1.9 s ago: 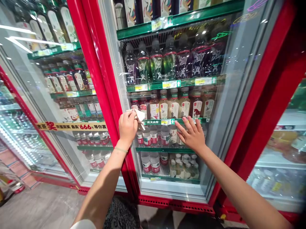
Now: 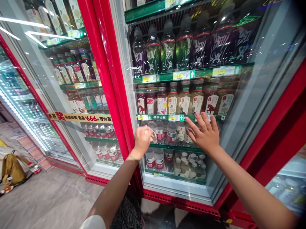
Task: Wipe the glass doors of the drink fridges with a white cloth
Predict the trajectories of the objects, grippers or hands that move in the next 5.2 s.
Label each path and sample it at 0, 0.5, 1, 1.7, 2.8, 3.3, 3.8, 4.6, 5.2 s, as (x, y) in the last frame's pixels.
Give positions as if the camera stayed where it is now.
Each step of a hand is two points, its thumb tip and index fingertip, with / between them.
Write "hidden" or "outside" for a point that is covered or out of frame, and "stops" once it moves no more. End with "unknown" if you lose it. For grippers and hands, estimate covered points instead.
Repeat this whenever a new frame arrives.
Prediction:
white cloth: (153, 135) (161, 134) (170, 135) (174, 131) (170, 124) (185, 134) (199, 134) (206, 100) (205, 118)
left hand: (149, 132)/(152, 133) (158, 130)/(161, 128) (166, 132)/(172, 132) (169, 130)/(175, 129) (166, 126)/(168, 123) (178, 133)/(183, 131) (193, 130)/(199, 130) (198, 107)/(205, 100) (197, 122)/(202, 115)
right hand: (187, 130)/(186, 120) (188, 129)/(187, 119) (188, 129)/(187, 119) (192, 129)/(193, 117) (192, 128)/(193, 117) (194, 129)/(195, 117) (210, 137)/(212, 123) (234, 131)/(236, 118) (235, 131)/(234, 118)

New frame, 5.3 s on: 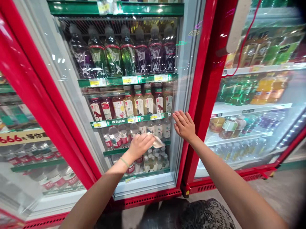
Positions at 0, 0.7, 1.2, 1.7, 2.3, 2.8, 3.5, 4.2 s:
white cloth: (156, 141) (118, 126) (138, 122) (156, 118) (147, 125) (144, 138) (126, 136) (117, 123)
left hand: (150, 139)/(154, 137) (109, 126)/(112, 124) (132, 122)/(136, 119) (150, 118)/(154, 114) (139, 125)/(145, 120) (137, 137)/(143, 135) (119, 135)/(123, 132) (112, 128)/(116, 122)
right hand: (174, 124)/(172, 115) (174, 124)/(173, 115) (174, 124)/(173, 115) (174, 123)/(173, 115) (174, 124)/(173, 115) (174, 124)/(173, 115) (170, 125)/(172, 114) (144, 127)/(138, 117)

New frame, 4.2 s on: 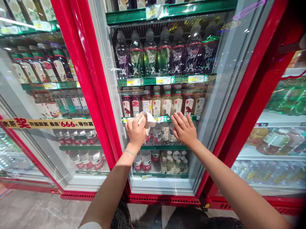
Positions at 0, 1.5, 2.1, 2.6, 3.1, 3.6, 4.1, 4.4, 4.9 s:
white cloth: (148, 120) (143, 132) (132, 116) (162, 129) (151, 116) (162, 127) (158, 126) (158, 126) (173, 121)
left hand: (144, 124)/(147, 119) (136, 135)/(140, 130) (134, 124)/(135, 118) (152, 130)/(159, 126) (149, 123)/(153, 117) (160, 124)/(162, 121) (156, 125)/(156, 125) (154, 125)/(155, 124) (149, 125)/(153, 120)
right hand: (174, 127)/(172, 117) (174, 127)/(172, 117) (174, 127)/(172, 117) (174, 127)/(172, 117) (174, 127)/(172, 117) (170, 133)/(165, 125) (163, 126)/(158, 118) (163, 125)/(160, 125) (174, 121)/(170, 119)

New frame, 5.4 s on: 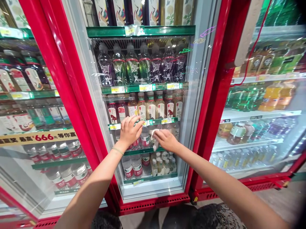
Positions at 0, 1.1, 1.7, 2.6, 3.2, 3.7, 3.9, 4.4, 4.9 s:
white cloth: (155, 138) (181, 118) (189, 127) (184, 149) (159, 156) (159, 143) (147, 159) (145, 140) (132, 154)
left hand: (141, 126)/(144, 122) (142, 130)/(148, 124) (142, 130)/(148, 124) (141, 160)/(143, 150) (138, 164)/(140, 151) (137, 162)/(139, 152) (134, 160)/(136, 152) (122, 161)/(123, 152) (122, 162)/(123, 154)
right hand: (156, 139)/(152, 137) (180, 121)/(180, 119) (188, 130)/(188, 128) (186, 152)/(183, 147) (164, 156)/(159, 153) (161, 149)/(158, 143) (151, 154)/(147, 152) (145, 146)/(141, 142) (136, 153)/(133, 151)

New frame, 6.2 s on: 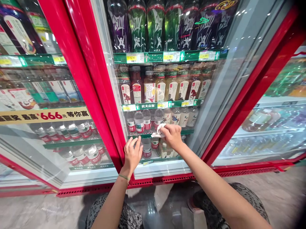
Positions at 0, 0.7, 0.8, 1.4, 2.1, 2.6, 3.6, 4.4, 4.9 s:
white cloth: (160, 130) (154, 134) (158, 134) (162, 126) (147, 127) (145, 131) (141, 125) (135, 135) (137, 137)
left hand: (141, 146)/(140, 137) (141, 146)/(140, 137) (141, 146)/(140, 137) (141, 145)/(140, 137) (141, 147)/(141, 139) (132, 146)/(133, 138) (118, 138)/(113, 127) (116, 139)/(114, 130) (118, 139)/(115, 130)
right hand: (161, 132)/(158, 129) (157, 134)/(153, 133) (159, 135)/(156, 133) (164, 128)/(162, 124) (151, 130)/(146, 129) (147, 134)/(143, 133) (142, 129)/(136, 126) (138, 140)/(131, 138) (139, 143)/(133, 139)

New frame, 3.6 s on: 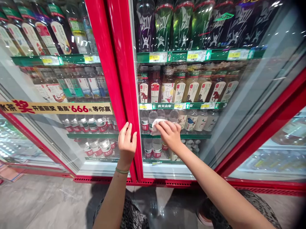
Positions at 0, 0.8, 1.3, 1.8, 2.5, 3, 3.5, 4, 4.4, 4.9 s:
white cloth: (158, 125) (151, 134) (152, 136) (150, 137) (153, 145) (171, 142) (184, 138) (191, 139) (207, 137) (201, 143)
left hand: (135, 135)/(132, 124) (132, 136)/(132, 127) (134, 136)/(132, 127) (135, 143)/(133, 134) (136, 147)/(134, 140) (154, 152)/(159, 145) (164, 148)/(168, 140) (169, 148)/(174, 141) (169, 148)/(173, 141) (176, 149)/(184, 143)
right hand: (158, 129)/(153, 125) (153, 139)/(146, 136) (154, 142)/(148, 138) (152, 144)/(147, 139) (156, 148)/(149, 144) (172, 145)/(166, 140) (188, 142)/(183, 135) (194, 144)/(189, 137) (210, 142)/(208, 134) (207, 146)/(202, 141)

